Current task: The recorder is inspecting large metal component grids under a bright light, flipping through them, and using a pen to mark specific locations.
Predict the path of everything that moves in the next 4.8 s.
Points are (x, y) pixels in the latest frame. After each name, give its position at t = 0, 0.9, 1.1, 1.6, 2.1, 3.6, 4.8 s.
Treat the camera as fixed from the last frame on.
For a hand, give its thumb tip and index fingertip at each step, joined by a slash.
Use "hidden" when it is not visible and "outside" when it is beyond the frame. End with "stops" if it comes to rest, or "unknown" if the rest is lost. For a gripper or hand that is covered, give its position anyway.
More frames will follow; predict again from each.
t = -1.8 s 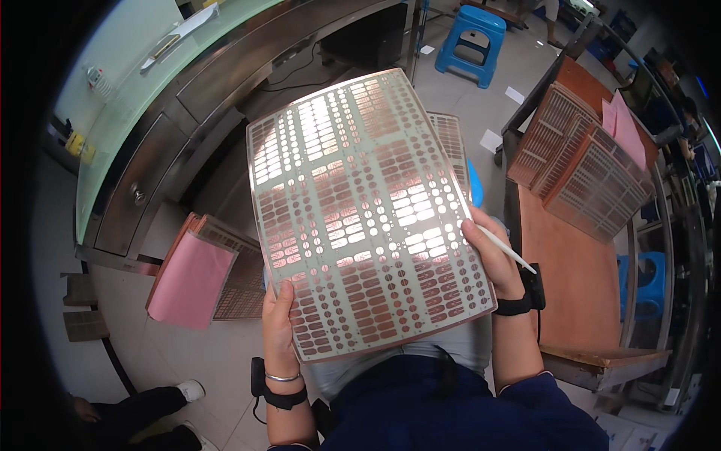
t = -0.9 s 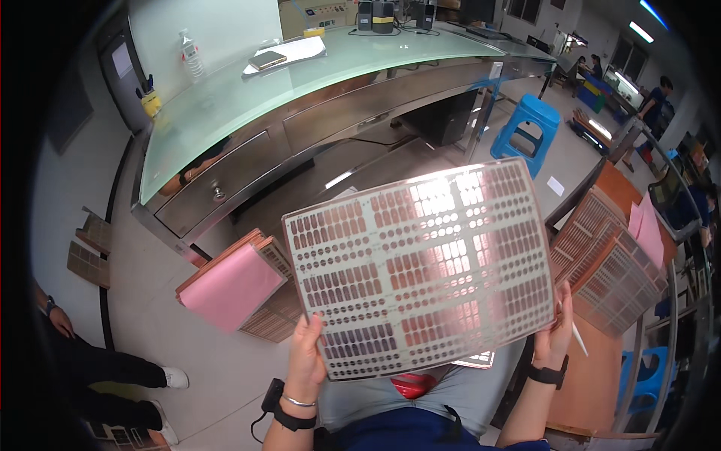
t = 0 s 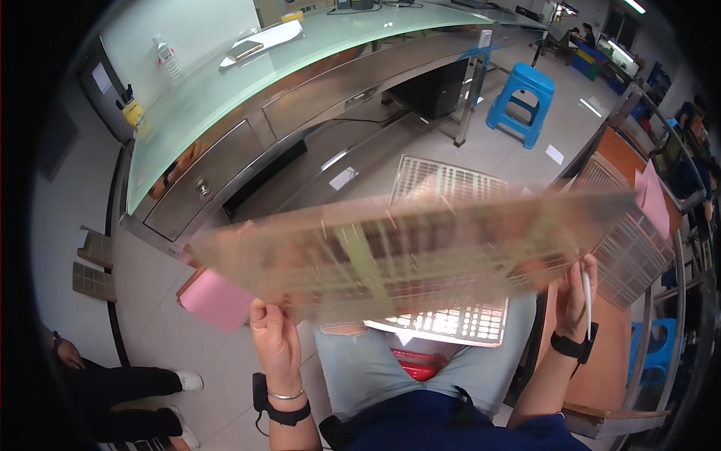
copper-patterned green panel: (417, 257) (440, 287) (444, 285) (432, 292) (399, 213) (439, 255) (433, 241)
white pen: (587, 302) (571, 308) (569, 307) (574, 295) (541, 314) (559, 289) (553, 294)
left hand: (271, 307)/(277, 298) (302, 302)/(315, 284) (300, 303)/(311, 285) (285, 291)/(306, 270) (332, 277)/(350, 257) (338, 265)/(355, 245) (340, 283)/(345, 260)
right hand: (573, 267)/(573, 248) (560, 251)/(530, 241) (552, 252)/(530, 241) (553, 266)/(535, 259) (515, 284)/(503, 263) (537, 250)/(533, 229) (531, 271)/(533, 256)

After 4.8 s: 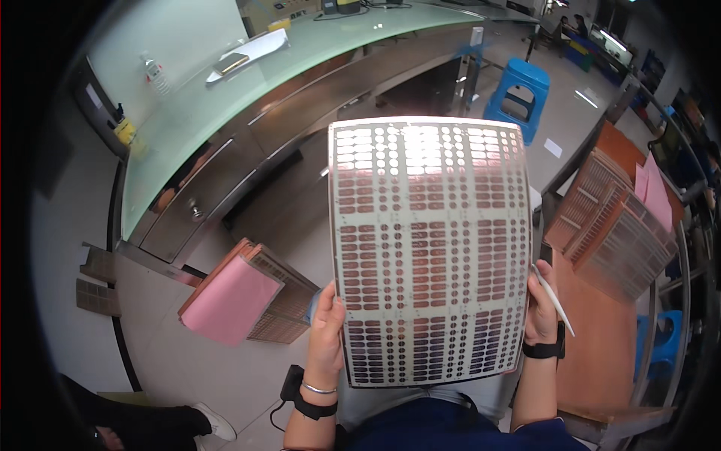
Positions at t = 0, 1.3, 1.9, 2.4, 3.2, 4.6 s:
copper-patterned green panel: (430, 254) (647, 293) (633, 244) stops
copper-patterned green panel: (433, 189) (433, 189) (433, 189) (448, 251) (467, 253) (482, 219)
white pen: (554, 302) (636, 348) (617, 269) (480, 294) (559, 274) (576, 280)
left hand: (337, 300)/(342, 275) (330, 260)/(332, 240) (343, 273)/(346, 263) (361, 272)/(358, 274) (383, 267)/(394, 259) (379, 281)/(385, 261)
right hand: (532, 279)/(534, 264) (642, 329)/(646, 323) (619, 246)/(616, 239) (492, 270)/(496, 254) (540, 254)/(536, 241) (561, 245)/(547, 231)

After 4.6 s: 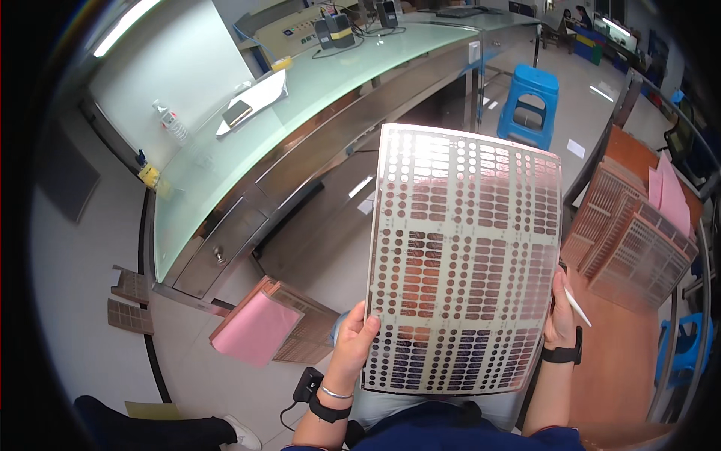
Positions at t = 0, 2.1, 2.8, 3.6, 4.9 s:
copper-patterned green panel: (464, 262) (456, 277) (457, 286) (439, 284) (442, 261)
white pen: (577, 307) (615, 312) (587, 312) (596, 313) (589, 298)
left hand: (375, 317)/(383, 298) (337, 306)/(350, 296) (327, 312)/(333, 303) (307, 304)/(309, 294) (372, 306)/(381, 284)
right hand: (560, 272)/(547, 258) (600, 274)/(585, 259) (564, 278)/(551, 269) (584, 279)/(581, 273) (561, 267)/(537, 260)

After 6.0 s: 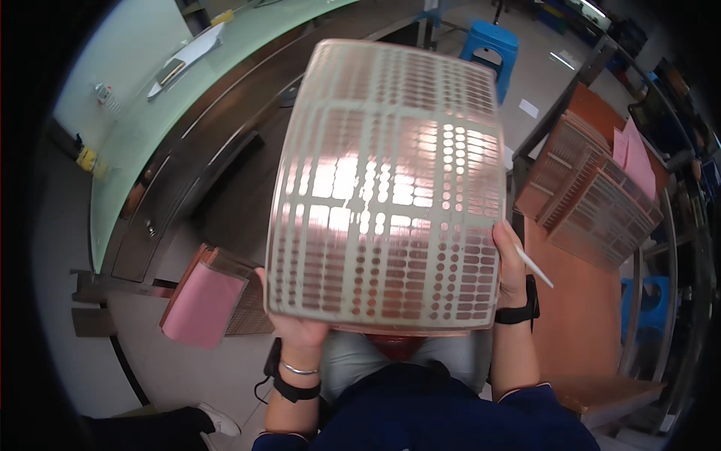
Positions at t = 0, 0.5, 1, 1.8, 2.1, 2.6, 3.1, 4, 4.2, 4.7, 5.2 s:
copper-patterned green panel: (389, 186) (390, 204) (398, 244) (414, 273) (420, 252) (426, 246) (433, 195) (598, 277) (582, 260) (607, 219) (607, 219)
white pen: (533, 265) (585, 257) (559, 263) hidden hidden hidden (533, 286) hidden hidden (561, 218) (510, 243)
left hand: (271, 269)/(301, 241) (281, 272)/(297, 253) (267, 280)/(280, 271) (266, 275)/(266, 258) (298, 270)/(294, 246) (297, 274)/(300, 250) (294, 260)/(292, 239) (319, 261)/(329, 249) (322, 258)/(332, 249) (310, 270)/(319, 261) (308, 269)/(309, 265)
right hand: (495, 226)/(473, 213) (575, 217)/(557, 196) (532, 227)/(516, 220) (547, 201)/(529, 200) (550, 229)/(525, 205) (547, 233)/(521, 210) (519, 247)/(496, 220) (628, 288)/(627, 287) (630, 270)/(624, 269) (565, 209)/(593, 213) (517, 223)/(530, 205)

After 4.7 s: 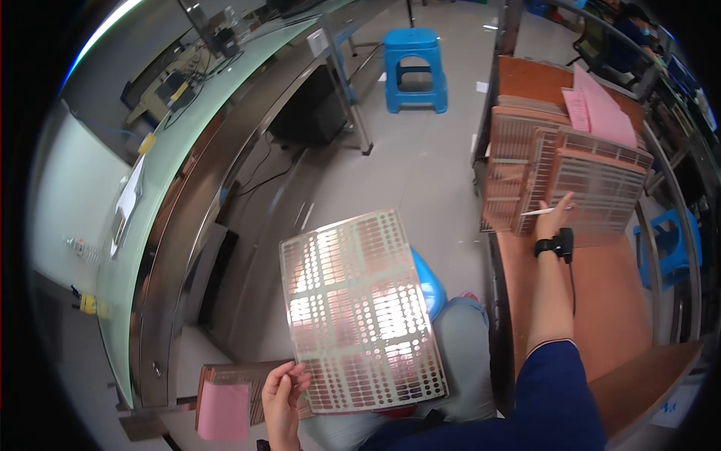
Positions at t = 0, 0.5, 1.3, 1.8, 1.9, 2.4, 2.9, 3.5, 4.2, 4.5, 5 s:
copper-patterned green panel: (360, 312) (362, 313) (367, 306) (381, 318) (378, 318) (375, 307) (371, 306) (352, 310) (395, 331) (402, 351) (402, 357)
white pen: (539, 212) (477, 281) (428, 324) (493, 292) (493, 294) (511, 306) (508, 333) (485, 321) (400, 266) (393, 309) (384, 330)
left hand: (284, 375)/(290, 365) (293, 364)/(294, 359) (295, 362)/(304, 366) (304, 366)/(309, 357) (301, 367)/(306, 359) (299, 384)/(303, 377) (299, 387)/(302, 380) (262, 368)/(271, 355) (342, 426)/(371, 417) (352, 430)/(377, 427) (288, 400)/(305, 400)
right hand: (540, 200)/(572, 193) (478, 258)/(487, 231) (423, 305)/(424, 280) (459, 283)/(450, 262) (458, 282)/(450, 260) (464, 284)/(454, 260) (466, 301)/(451, 280) (438, 289)/(421, 272) (365, 268)/(373, 270) (368, 304)/(369, 298) (347, 322)/(343, 314)

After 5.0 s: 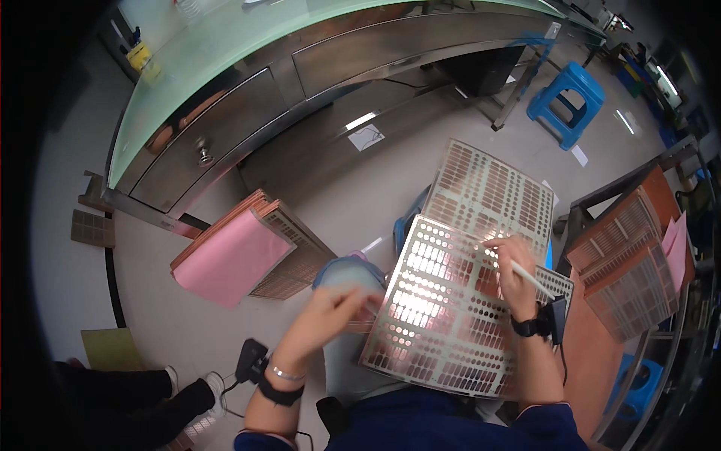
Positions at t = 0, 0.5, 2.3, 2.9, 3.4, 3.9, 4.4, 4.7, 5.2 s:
copper-patterned green panel: (462, 312) (455, 301) (453, 292) stops
white pen: (527, 276) (465, 276) (450, 277) (451, 277) (452, 278) (460, 271) (460, 270) stops
left hand: (370, 294)/(383, 304) (419, 211)/(413, 211) (429, 221)/(413, 226) (425, 217)/(412, 224) stops
right hand: (497, 249)/(491, 240) (444, 263)/(441, 250) (441, 271)/(434, 249) (442, 270)/(435, 248) (442, 269)/(436, 248) (448, 263)/(442, 245) stops

